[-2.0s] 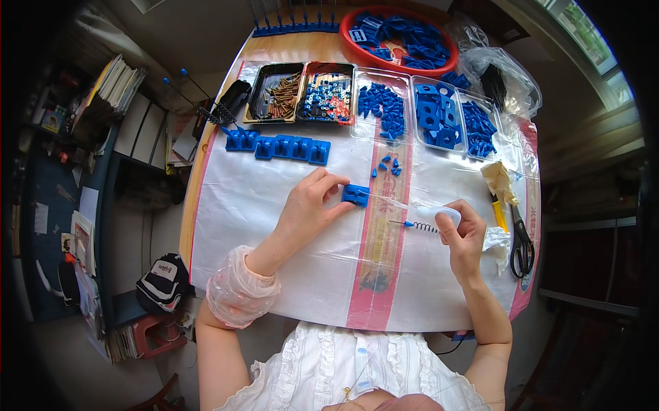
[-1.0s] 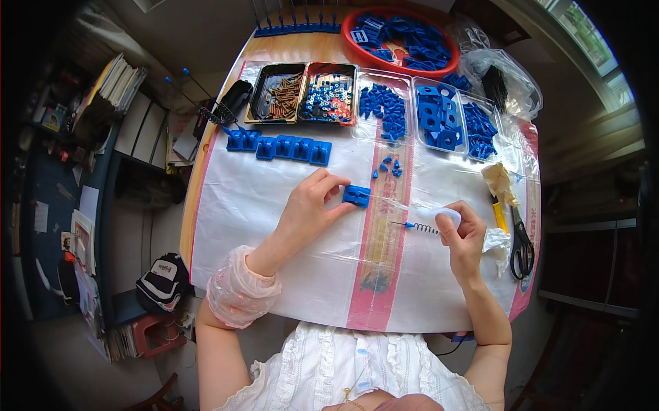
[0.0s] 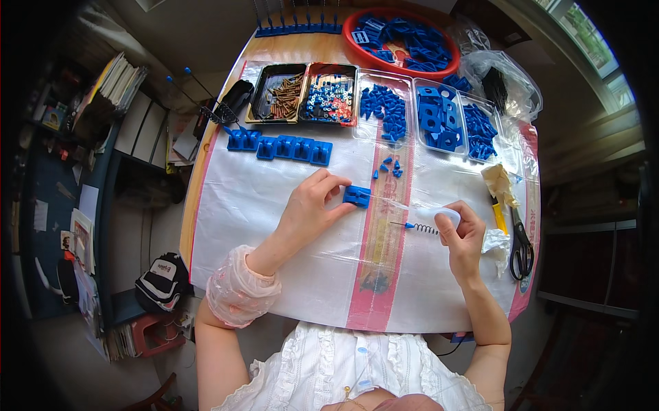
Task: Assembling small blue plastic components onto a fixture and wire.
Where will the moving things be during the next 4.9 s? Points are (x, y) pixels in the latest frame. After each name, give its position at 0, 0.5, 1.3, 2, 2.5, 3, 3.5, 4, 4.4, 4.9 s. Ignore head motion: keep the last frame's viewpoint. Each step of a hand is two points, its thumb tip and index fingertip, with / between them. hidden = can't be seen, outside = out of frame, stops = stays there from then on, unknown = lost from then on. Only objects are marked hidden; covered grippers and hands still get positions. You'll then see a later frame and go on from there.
small white glue bottle: (448, 217) (448, 217) (448, 217) (447, 217) (449, 217) (494, 187) (507, 179) (489, 181) (466, 186) (464, 186)
right hand: (436, 216)/(438, 219) (436, 216)/(438, 219) (437, 216)/(438, 219) (436, 216)/(438, 219) (438, 216)/(440, 218) (507, 189)/(493, 178) (503, 183)/(502, 169) (472, 184)/(479, 177) (453, 193)/(465, 184) (453, 194)/(466, 183)

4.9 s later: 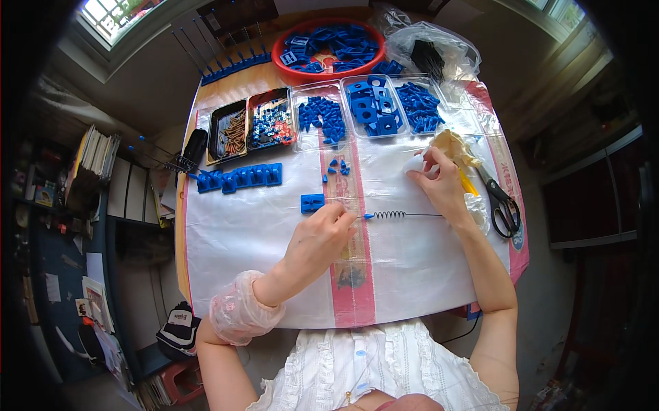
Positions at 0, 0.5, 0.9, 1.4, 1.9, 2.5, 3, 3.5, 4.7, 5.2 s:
coiled black wire with blue tips: (391, 215) (393, 217) (379, 195) (398, 207) (401, 207) (384, 160) (342, 167) (335, 174) (331, 182) (326, 184)
left hand: (352, 231)/(351, 221) (362, 222)/(356, 218) (355, 227)/(358, 226) (359, 233)/(358, 226) (361, 233)/(361, 226) (297, 205)/(291, 183) (314, 214)/(308, 193) stops
right hand: (411, 174)/(421, 160) (450, 165)/(454, 155) (381, 242)/(381, 232) (372, 227)/(368, 212) (375, 228)/(373, 214) (350, 188)/(348, 171) (321, 189)/(318, 175) (316, 192)/(314, 181) (316, 195)/(309, 185) (315, 197)/(308, 187)

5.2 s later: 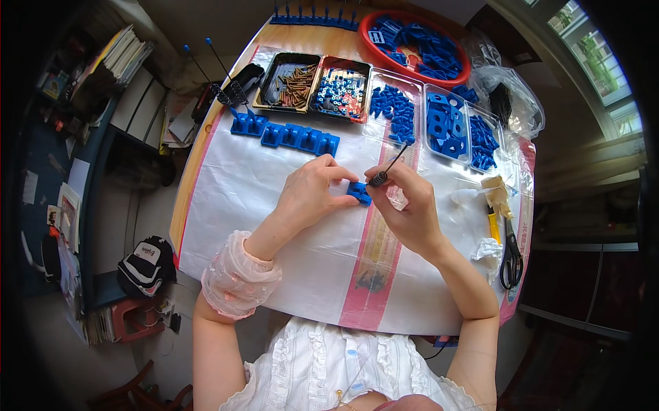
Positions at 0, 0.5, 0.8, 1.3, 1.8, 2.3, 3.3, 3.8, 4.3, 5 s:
coiled black wire with blue tips: (379, 179) (379, 179) (378, 178) (377, 178) (379, 176) (389, 168) stops

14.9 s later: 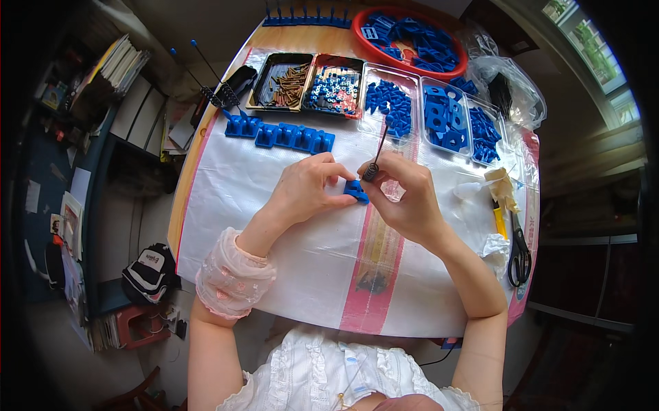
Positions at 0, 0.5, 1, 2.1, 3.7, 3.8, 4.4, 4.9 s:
coiled black wire with blue tips: (372, 171) (373, 169) (371, 171) (373, 173) (373, 169) (374, 168) (378, 166) (383, 163)
left hand: (351, 200)/(350, 181) (351, 199)/(350, 180) (335, 218)/(331, 194) (148, 385)/(228, 365) (349, 199)/(351, 178) (350, 200)/(351, 178) (353, 199)/(352, 179) (357, 197)/(356, 180)

